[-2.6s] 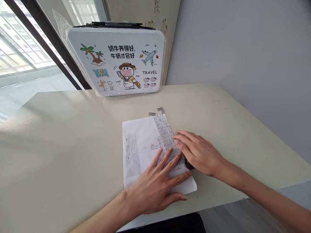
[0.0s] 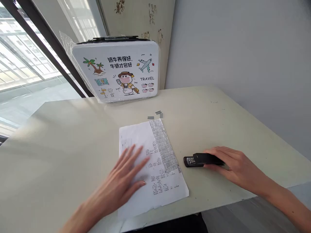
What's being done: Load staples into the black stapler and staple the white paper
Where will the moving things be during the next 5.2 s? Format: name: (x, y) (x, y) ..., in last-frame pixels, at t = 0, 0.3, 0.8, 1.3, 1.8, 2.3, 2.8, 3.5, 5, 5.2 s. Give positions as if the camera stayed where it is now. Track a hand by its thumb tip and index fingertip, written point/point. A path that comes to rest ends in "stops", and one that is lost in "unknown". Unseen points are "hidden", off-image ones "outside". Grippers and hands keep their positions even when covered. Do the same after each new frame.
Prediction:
black stapler: (204, 160) (234, 152) (265, 144) (221, 128) (151, 123) (151, 119) (150, 117) (139, 109) (145, 112) (148, 117)
white printed paper: (148, 163) (155, 171) (214, 145) (224, 139) stops
long staple strip: hidden hidden hidden hidden hidden hidden (135, 128) (129, 132) hidden hidden
left hand: (144, 183)/(150, 159) (136, 206)/(145, 176) (211, 169)/(208, 146) (177, 156)/(181, 157) (128, 125)/(119, 135) (118, 121)/(113, 133) (117, 120)/(125, 123) (127, 128)/(134, 125) (129, 128)/(130, 122) (131, 129)/(133, 128)
right hand: (207, 165)/(201, 158) (232, 159)/(231, 150) (247, 152)/(247, 145) (202, 134)/(201, 128) (151, 131)/(150, 127) (167, 117)/(161, 122) (157, 134)/(155, 129) (155, 137)/(143, 137) (157, 130)/(152, 123) (155, 132)/(152, 126)

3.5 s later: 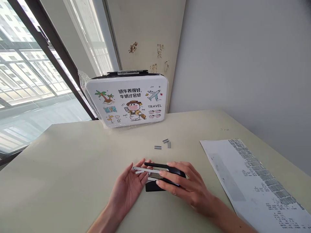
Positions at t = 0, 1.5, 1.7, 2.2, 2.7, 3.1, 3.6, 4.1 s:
black stapler: (163, 177) (167, 170) (167, 171) (167, 171) (168, 173) (166, 180) (148, 166) (157, 159)
long staple strip: (139, 172) hidden hidden hidden hidden hidden (143, 185) (202, 162)
left hand: (136, 163)/(144, 159) (140, 167)/(140, 156) (142, 167)/(142, 163) (140, 170)/(141, 164) (146, 173)/(146, 169) (149, 179)/(149, 170) (136, 163)/(148, 165) (141, 164)/(152, 169)
right hand: (172, 185)/(157, 184) (171, 171)/(166, 163) (168, 173)/(165, 163) (181, 157)/(173, 156) (180, 157)/(171, 160) (168, 173)/(165, 164) (148, 170)/(145, 162) (205, 162)/(200, 158)

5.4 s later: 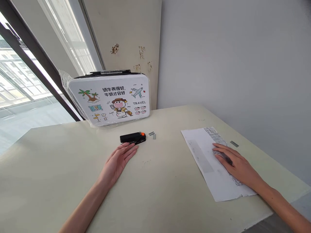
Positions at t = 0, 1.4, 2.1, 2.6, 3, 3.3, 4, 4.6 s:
black stapler: (133, 138) (133, 138) (133, 138) (133, 138) (133, 138) (133, 138) (128, 141) (172, 154)
white printed paper: (218, 161) (218, 161) (218, 161) (217, 159) (202, 175) (158, 191) (131, 201) (128, 190)
left hand: (126, 148)/(129, 144) (127, 175)/(127, 179) (128, 174)/(129, 179) (129, 174)/(129, 180) (129, 173)/(130, 178) (131, 163)/(136, 169) (134, 169)/(136, 164) (129, 164)/(132, 159)
right hand: (217, 157)/(213, 151) (145, 175)/(142, 179) (166, 162)/(160, 163) (212, 156)/(205, 140) (195, 173)/(188, 153) (157, 198)/(152, 168) (130, 141)/(128, 137) (173, 156)/(167, 149)

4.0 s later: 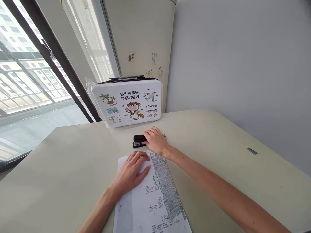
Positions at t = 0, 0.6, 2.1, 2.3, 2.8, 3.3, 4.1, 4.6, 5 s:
black stapler: (144, 140) (187, 155) (190, 158) (192, 158) (195, 159) stops
white printed paper: (147, 197) (143, 186) (141, 186) stops
short staple strip: hidden (153, 134) (153, 134) (153, 134) (153, 134) (160, 143) (175, 163) stops
left hand: (148, 167)/(151, 163) (144, 162)/(146, 158) (171, 165)/(171, 159) (182, 162)/(178, 161) (164, 152)/(164, 149) (155, 134)/(154, 136) (168, 159)/(167, 157) (173, 163)/(173, 162) (172, 167)/(172, 163)
right hand: (144, 141)/(141, 137) (187, 158)/(181, 151) (199, 146)/(191, 152) (190, 160)/(189, 156) (194, 163)/(194, 158) stops

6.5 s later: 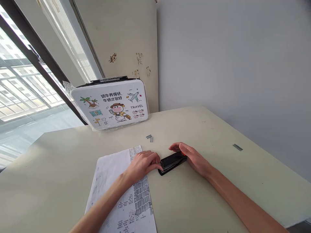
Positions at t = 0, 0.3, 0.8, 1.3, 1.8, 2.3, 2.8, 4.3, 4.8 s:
black stapler: (173, 162) (172, 164) (168, 168) (169, 170) (172, 182) (171, 191) (161, 198) (178, 184) (172, 191)
white printed paper: (121, 190) (121, 190) (123, 193) (125, 196) (134, 189) (135, 190) (136, 192) (133, 189) (129, 188)
left hand: (164, 166)/(158, 164) (149, 171)/(149, 168) unknown
right hand: (180, 143)/(171, 150) (176, 149)/(173, 156) (169, 156)/(170, 165) (171, 156)/(171, 166) (171, 165)/(174, 178) (165, 168)/(169, 180) (144, 176)/(147, 169) (144, 179)/(141, 163) (169, 198)/(164, 186)

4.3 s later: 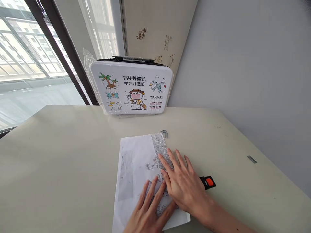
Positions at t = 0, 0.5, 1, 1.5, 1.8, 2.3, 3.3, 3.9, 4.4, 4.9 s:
black stapler: (202, 184) (197, 190) (202, 165) (213, 160) (217, 164) (198, 151) (160, 153) (160, 154) (160, 155) (164, 153)
white printed paper: (146, 179) (144, 179) (143, 181) (177, 195) (207, 173) (213, 160) stops
short staple strip: hidden hidden hidden hidden hidden hidden hidden hidden (140, 154) (144, 145)
left hand: (156, 211)/(179, 198) (147, 221)/(175, 203) (128, 202)/(136, 177) outside/(173, 194) (209, 203)/(204, 169) (190, 183)/(197, 177) (137, 148)/(124, 156) (137, 148)/(123, 156) (135, 144)/(124, 155) (127, 139)/(138, 140)
right hand: (162, 172)/(159, 155) (196, 197)/(187, 184) (204, 169)/(201, 163) (215, 166)/(213, 161) (219, 170)/(216, 163) (199, 156)/(197, 150) (171, 148)/(163, 149) (174, 148)/(166, 150) (165, 156)/(163, 154) (171, 159)/(166, 151)

